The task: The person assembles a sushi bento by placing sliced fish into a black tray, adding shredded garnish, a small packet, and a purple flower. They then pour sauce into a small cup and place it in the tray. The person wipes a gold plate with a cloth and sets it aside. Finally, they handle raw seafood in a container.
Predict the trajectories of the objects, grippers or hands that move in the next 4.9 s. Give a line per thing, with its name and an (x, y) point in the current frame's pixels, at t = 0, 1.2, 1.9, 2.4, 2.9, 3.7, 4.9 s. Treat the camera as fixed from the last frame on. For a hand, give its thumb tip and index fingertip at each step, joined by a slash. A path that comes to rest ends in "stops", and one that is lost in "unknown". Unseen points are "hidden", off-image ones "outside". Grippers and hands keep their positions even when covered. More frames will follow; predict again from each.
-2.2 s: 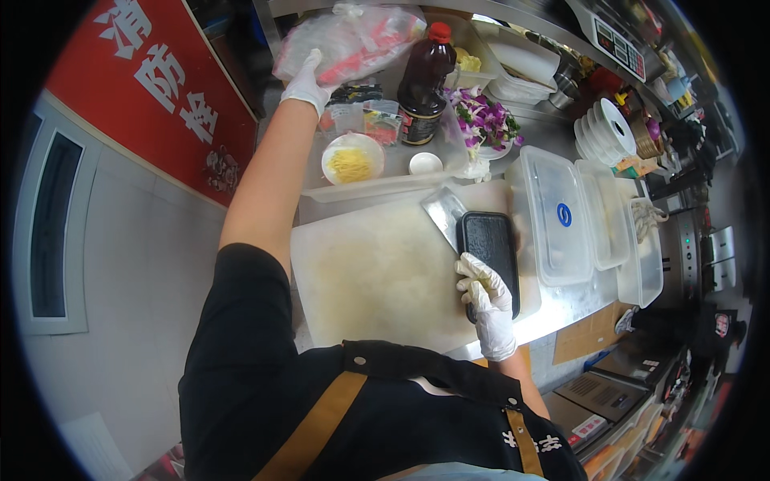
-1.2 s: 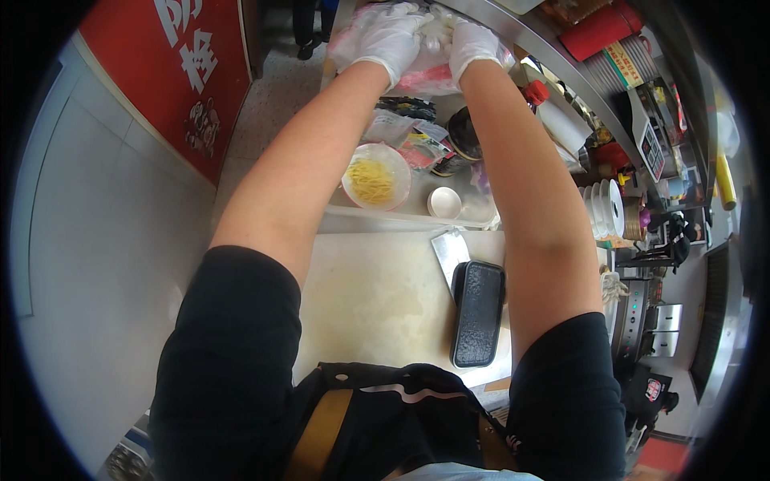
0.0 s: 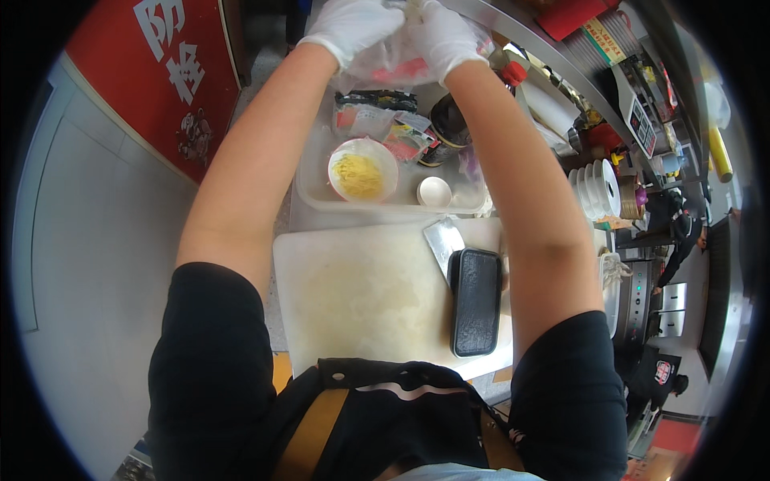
clear and red plastic bag: (403, 48) (421, 59) stops
black tray: (475, 302) (475, 302) (475, 302) (466, 297) (428, 343) (445, 294) (460, 301)
cleaver with wooden handle: (444, 243) (444, 243) (444, 243) (444, 243) (447, 275) (599, 365) (474, 58)
left hand: (397, 11)/outside (369, 82)/(355, 32) (335, 106)/(298, 47) (430, 314)/(416, 307) (373, 367)/(372, 359) (409, 318)/(394, 299) (403, 312)/(394, 295)
right hand: (413, 16)/(416, 17) (481, 202)/(487, 157) (538, 380)/(542, 370) (535, 316)/(525, 306) (458, 339)/(468, 310) (561, 416)/(565, 385) (501, 100)/(499, 83)

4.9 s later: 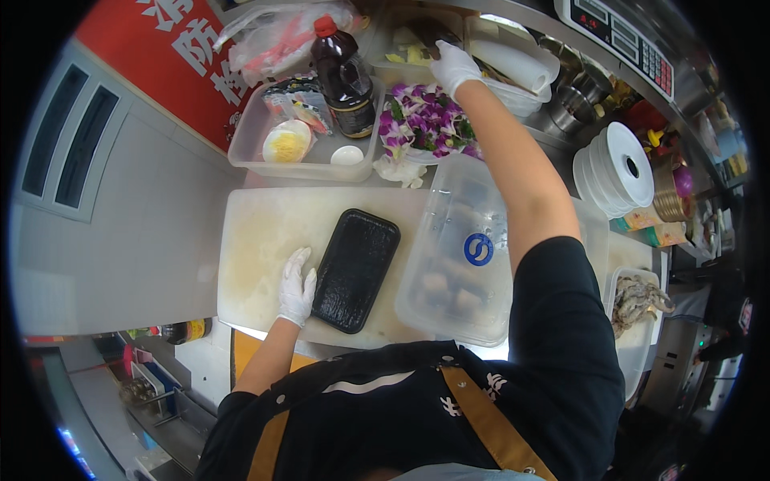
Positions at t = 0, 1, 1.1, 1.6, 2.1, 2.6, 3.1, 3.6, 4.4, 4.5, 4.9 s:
clear lid with blue logo: (467, 249) (467, 249) (467, 249) (467, 249) (474, 259) (565, 268) (579, 243) (579, 263) stops
clear tub of fish pieces: (460, 257) (460, 257) (460, 257) (460, 257) (470, 273) (472, 252) (475, 286) (470, 287) (467, 283) stops
silver-skinned fish piece: hidden hidden hidden hidden hidden hidden (500, 254) (500, 254) (506, 240) (505, 239) (498, 237)
left hand: (312, 271)/(307, 252) (311, 276)/(308, 255) (312, 275)/(309, 255) (320, 272)/(319, 260) (421, 254)/(425, 253) (434, 247)/(434, 226) (436, 287)/(441, 264) (435, 295)/(440, 267) (435, 302)/(438, 266) (434, 303)/(436, 270) (418, 303)/(414, 269)
right hand: (431, 62)/(436, 48) (490, 33)/(507, 19) (458, 38)/(476, 26) (538, 252)/(553, 217) (504, 326)/(506, 311) (592, 359)/(595, 344) (609, 307)/(619, 301) (545, 317)/(546, 300) (507, 233)/(505, 239) (508, 232)/(504, 237) (500, 226)/(504, 214)

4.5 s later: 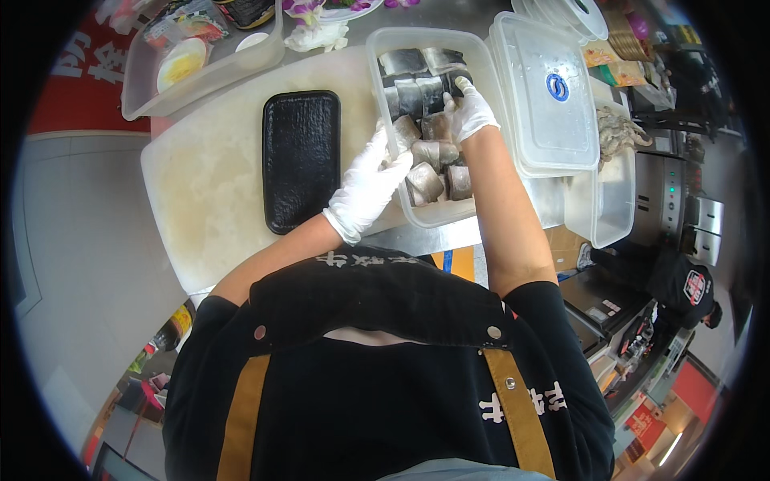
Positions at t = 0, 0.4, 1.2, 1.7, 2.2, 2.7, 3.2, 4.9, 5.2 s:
black tray: (301, 160) (301, 160) (308, 163) (308, 173) (288, 183) stops
silver-skinned fish piece: (456, 83) (452, 75) (361, 79) (278, 126) (270, 167) (270, 171) (264, 171) (263, 178) (263, 178)
silver-skinned fish piece: (402, 63) (402, 63) hidden hidden hidden (393, 65) (385, 70) (224, 191) (207, 207)
left hand: (407, 160)/(394, 124) (389, 165)/(369, 132) (275, 187)/(265, 166) (280, 200)/(273, 179) (260, 172)/(251, 140) (266, 172)/(253, 146) (259, 174)/(248, 147) (228, 203)/(223, 190) (212, 194)/(200, 169)
right hand: (457, 77)/(453, 83) (450, 65)/(451, 53) (381, 62)/(360, 46) (292, 140)/(286, 126) (318, 141)/(297, 115) (396, 76)/(398, 63) (388, 69)/(387, 66) (280, 168)/(270, 132) (279, 178)/(271, 154)

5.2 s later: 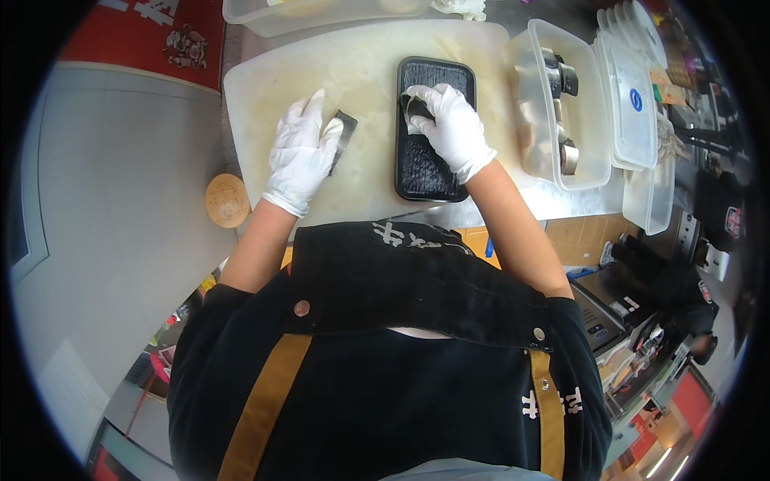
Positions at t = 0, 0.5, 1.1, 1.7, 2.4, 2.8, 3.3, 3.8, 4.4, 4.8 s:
silver-skinned fish piece: (413, 120) (426, 112) (421, 110) (415, 109) hidden hidden hidden (417, 102) (412, 111) (412, 111)
silver-skinned fish piece: (340, 136) (345, 126) (345, 126) (345, 126) (345, 126) (345, 126) (345, 126) (345, 126) (336, 149) (424, 152)
silver-skinned fish piece: (417, 108) (455, 112) (443, 123) (433, 107) stops
silver-skinned fish piece: hidden (499, 156) (483, 130) (449, 111) (447, 109) (442, 110) (435, 112) (442, 103) (450, 103) (450, 103)
left hand: (337, 125)/(324, 96) (419, 114)/(422, 95) (431, 128)/(451, 113) (404, 87)/(412, 77) (424, 110)/(432, 90) (409, 102)/(415, 87) (422, 126)/(437, 91) (405, 119)/(401, 78) (343, 131)/(342, 126) (395, 138)/(398, 124)
right hand: (416, 123)/(413, 97) (501, 154)/(509, 128) (488, 121)/(486, 104) (457, 102)/(451, 86) (320, 251)/(275, 222) (442, 105)/(429, 83) (447, 119)/(440, 85) (447, 122)/(457, 85) (449, 141)/(460, 102) (434, 155)/(430, 137)

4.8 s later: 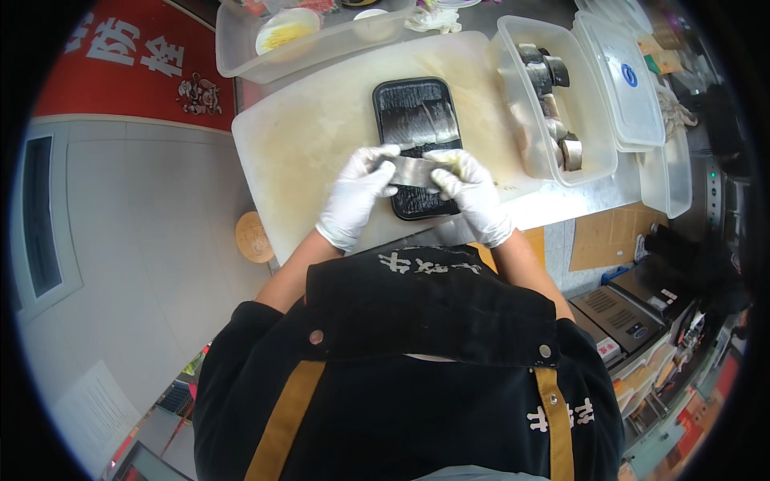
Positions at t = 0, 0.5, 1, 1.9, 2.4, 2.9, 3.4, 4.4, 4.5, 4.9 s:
silver-skinned fish piece: (413, 172) (443, 184) (463, 133) (447, 145) (445, 124) stops
silver-skinned fish piece: (442, 120) (443, 120) (405, 87) (439, 123) stops
dark-skinned fish piece: (557, 71) (557, 71) (557, 71) (557, 71) (557, 71) (557, 71) (544, 72) (584, 126) (517, 156) (439, 159)
left hand: (389, 163)/(392, 148) (436, 107)/(425, 95) (400, 71)/(399, 60) (432, 98)/(427, 86) (443, 105)/(438, 97) (427, 105)/(432, 90) (400, 126)/(399, 111) (373, 137)/(377, 122) (380, 148)/(385, 135) (384, 173)/(390, 157)
right hand: (430, 173)/(424, 157) (455, 188)/(449, 178) (466, 131)/(461, 111) (462, 154)/(469, 135) (440, 144)/(443, 125) (470, 135)/(469, 113) (548, 71)/(533, 55) (589, 123)/(578, 101) (522, 152)/(513, 132) (445, 163)/(448, 136)

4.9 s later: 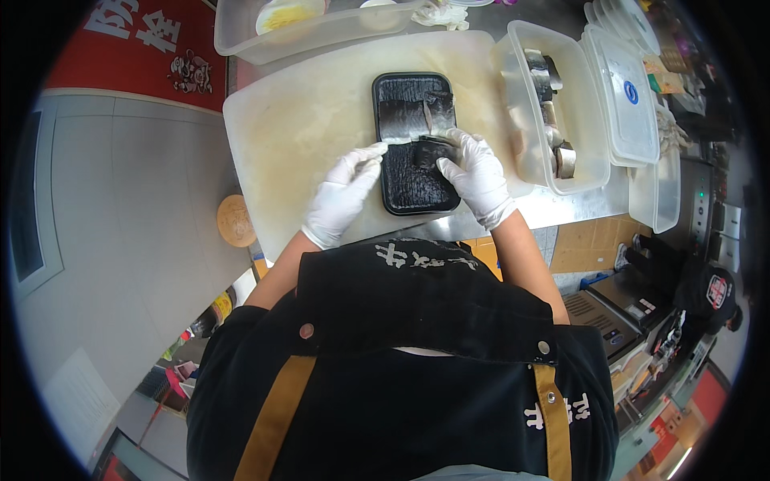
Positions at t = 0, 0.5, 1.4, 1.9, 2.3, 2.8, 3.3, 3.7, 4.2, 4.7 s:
silver-skinned fish piece: (430, 118) (430, 118) (422, 116) (414, 108) (428, 119) stops
pinch of shredded ginger: hidden hidden hidden hidden hidden (297, 30) (302, 20) outside (433, 85) (432, 90)
left hand: (377, 166)/(384, 150) (432, 160)/(423, 135) (412, 134)/(407, 104) (410, 133)/(404, 98) (337, 109)/(318, 81) (354, 116)/(329, 88) (354, 113)/(330, 85) (350, 109)/(328, 83) (342, 103)/(327, 80) (411, 91)/(424, 80)
right hand: (440, 161)/(444, 133) (449, 159)/(453, 136) (430, 115)/(420, 91) (422, 126)/(420, 91) (352, 14)/(345, 2) (308, 36)/(312, 28) (305, 23)/(309, 16) (384, 3)/(381, 7) (437, 95)/(445, 88) (441, 89)/(446, 86)

